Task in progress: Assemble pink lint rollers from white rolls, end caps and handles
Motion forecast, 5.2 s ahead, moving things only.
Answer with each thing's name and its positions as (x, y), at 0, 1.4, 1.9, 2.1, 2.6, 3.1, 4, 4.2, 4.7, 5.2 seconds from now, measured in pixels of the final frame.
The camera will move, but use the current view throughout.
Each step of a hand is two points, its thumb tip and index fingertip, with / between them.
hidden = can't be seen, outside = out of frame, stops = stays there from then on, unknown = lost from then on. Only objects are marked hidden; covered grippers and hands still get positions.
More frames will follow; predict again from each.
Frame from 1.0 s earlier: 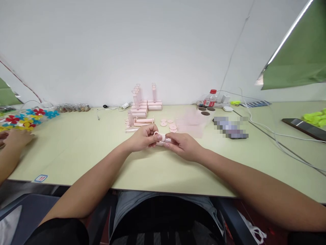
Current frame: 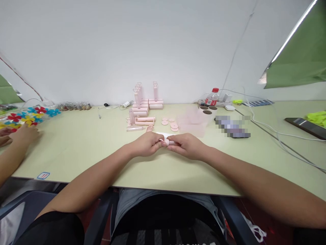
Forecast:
pink roller head with white roll: (165, 138) (170, 140) (174, 133) (180, 122) (178, 124) (178, 125) (177, 127) (175, 128) (177, 120) (156, 102)
clear pink roller handle: (166, 142) (160, 135) (156, 135) (157, 136) (159, 137) (161, 136) (160, 137) (160, 137) (159, 134) (149, 123)
left hand: (183, 143)/(174, 148) (182, 138)/(178, 137) (176, 132)/(179, 132) (176, 133)/(181, 131) (179, 134)/(183, 134) (180, 134)/(183, 137) (180, 135)/(180, 142) (180, 135)/(182, 141) (179, 130)/(183, 132) (167, 116)/(168, 119)
right hand: (183, 147)/(183, 146) (191, 133)/(184, 129) (189, 139)/(186, 126) (197, 124)/(193, 116) (196, 126)/(192, 118) (194, 128)/(193, 119) (191, 131)/(192, 121) (190, 133)/(191, 121) (203, 116)/(199, 116) (206, 130)/(203, 124)

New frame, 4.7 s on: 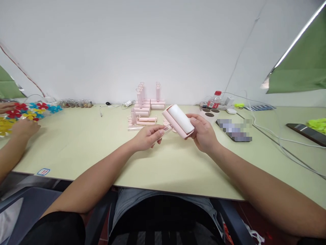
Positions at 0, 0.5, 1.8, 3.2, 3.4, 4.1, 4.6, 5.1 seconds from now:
pink roller head with white roll: (179, 121) (159, 102) (169, 124) (169, 127) (173, 132) (181, 141) (185, 142) (170, 104)
clear pink roller handle: (160, 134) (150, 123) (151, 133) (150, 134) (154, 137) (160, 143) (164, 147) (155, 120)
translucent pink roller cover: hidden (191, 122) (190, 112) (191, 127) (192, 131) (190, 140) (192, 142) (171, 99)
left hand: (181, 131)/(184, 133) (169, 117)/(169, 119) (172, 131)/(176, 133) (170, 131)/(174, 136) (173, 136)/(177, 139) (181, 143)/(183, 145) (186, 145)/(189, 149) (174, 123)/(173, 109)
right hand: (205, 118)/(201, 118) (207, 131)/(204, 126) (208, 118)/(215, 120) (213, 113)/(216, 101) (212, 115)/(213, 106) (201, 121)/(201, 118) (208, 114)/(197, 120) (212, 112)/(204, 116)

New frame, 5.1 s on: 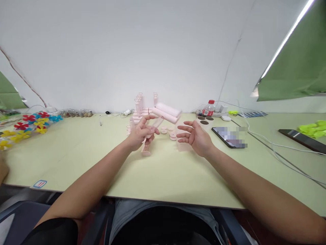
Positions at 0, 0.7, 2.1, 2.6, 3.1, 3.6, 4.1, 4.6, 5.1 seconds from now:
pink roller head with white roll: (167, 113) (160, 111) (156, 119) stops
clear pink roller handle: (154, 129) (157, 100) (156, 107) stops
translucent pink roller cover: (169, 109) (160, 113) (156, 121) stops
white adhesive roll: (203, 127) (203, 127) (203, 127) (203, 127) (203, 128) (202, 129) (167, 131) (152, 126) (156, 129)
left hand: (171, 131)/(171, 118) (175, 98)/(172, 103) (159, 136)/(158, 138) (165, 150)/(163, 140) (158, 143)/(162, 138) (160, 138)/(164, 135) (185, 137)/(183, 131) (173, 130)/(169, 128) (178, 133)/(172, 130)
right hand: (208, 119)/(200, 123) (190, 131)/(189, 131) (179, 161)/(176, 161) (186, 158)/(187, 159) (206, 120)/(205, 118) (224, 126)/(222, 127) (190, 125)/(189, 127) (189, 140)/(186, 130) (188, 143)/(182, 133)

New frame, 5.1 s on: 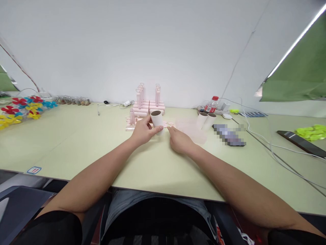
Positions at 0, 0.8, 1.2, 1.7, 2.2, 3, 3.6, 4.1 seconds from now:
white adhesive roll: (157, 120) (156, 120) (156, 123) (162, 132) (161, 131) (155, 126) (156, 122) (159, 123)
round pink end cap: hidden (169, 134) (170, 131) (170, 126) (168, 125) (152, 115) (144, 120) (148, 122)
left hand: (179, 127)/(173, 124) (178, 126)/(173, 123) (175, 129)/(172, 125) (179, 140)/(180, 133) (179, 138)/(179, 133) (175, 126)/(168, 117) (164, 115)/(162, 119) (169, 117)/(166, 121)
right hand: (187, 138)/(183, 128) (184, 140)/(182, 142) (183, 132)/(184, 131) (187, 127)/(185, 126) (186, 128)/(185, 125) (183, 141)/(180, 132) (182, 131)/(183, 130) (188, 128)/(188, 128)

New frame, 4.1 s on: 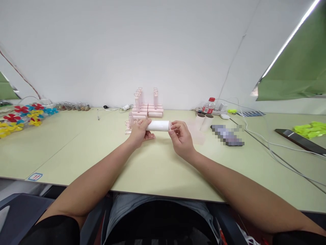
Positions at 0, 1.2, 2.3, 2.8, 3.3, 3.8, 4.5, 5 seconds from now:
pink roller frame: (148, 137) hidden hidden hidden (148, 138) (150, 130) (158, 138) (153, 143)
white adhesive roll: (158, 126) (161, 134) (155, 127) (161, 137) (168, 133) (165, 136) (165, 139) (162, 146)
round pink end cap: (147, 125) (158, 147) (153, 140) (159, 148) hidden hidden hidden hidden
round pink end cap: (170, 126) (164, 121) (156, 114) (164, 125) hidden hidden hidden hidden
left hand: (167, 120)/(165, 124) (180, 139)/(177, 122) (176, 130)/(168, 113) (181, 137)/(180, 124) (163, 141)/(161, 139) (172, 122)/(170, 129) (177, 123)/(177, 132) (180, 132)/(181, 128)
right hand: (186, 130)/(186, 131) (186, 135)/(184, 122) (181, 140)/(180, 139) (172, 149)/(172, 126) (184, 137)/(183, 125) (188, 126)/(174, 133) (187, 126)/(170, 133) (181, 131)/(167, 139)

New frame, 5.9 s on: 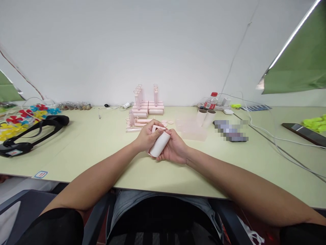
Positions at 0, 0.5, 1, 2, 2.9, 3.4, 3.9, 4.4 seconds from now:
pink roller frame: (154, 139) (153, 140) (155, 138) (162, 143) (167, 132) (167, 132) (166, 135) (165, 136)
white adhesive roll: (160, 144) (161, 141) (161, 139) (167, 139) (174, 131) (174, 131) (172, 133) (171, 135)
clear pink roller handle: (134, 130) (134, 130) (134, 130) (134, 130) (153, 135) (153, 134) (153, 136) (153, 137)
left hand: (181, 128)/(178, 128) (170, 119)/(177, 125) (172, 119)/(178, 125) (150, 124)/(150, 125) (175, 136)/(175, 136) (174, 132)/(175, 137) (175, 136)/(171, 141) (175, 136)/(169, 142)
right hand: (178, 131)/(167, 138) (185, 124)/(167, 138) (178, 129)/(170, 135) (176, 140)/(177, 133) (185, 131)/(184, 124) (185, 131)/(184, 123) (183, 133)/(185, 125) (180, 134)/(184, 127)

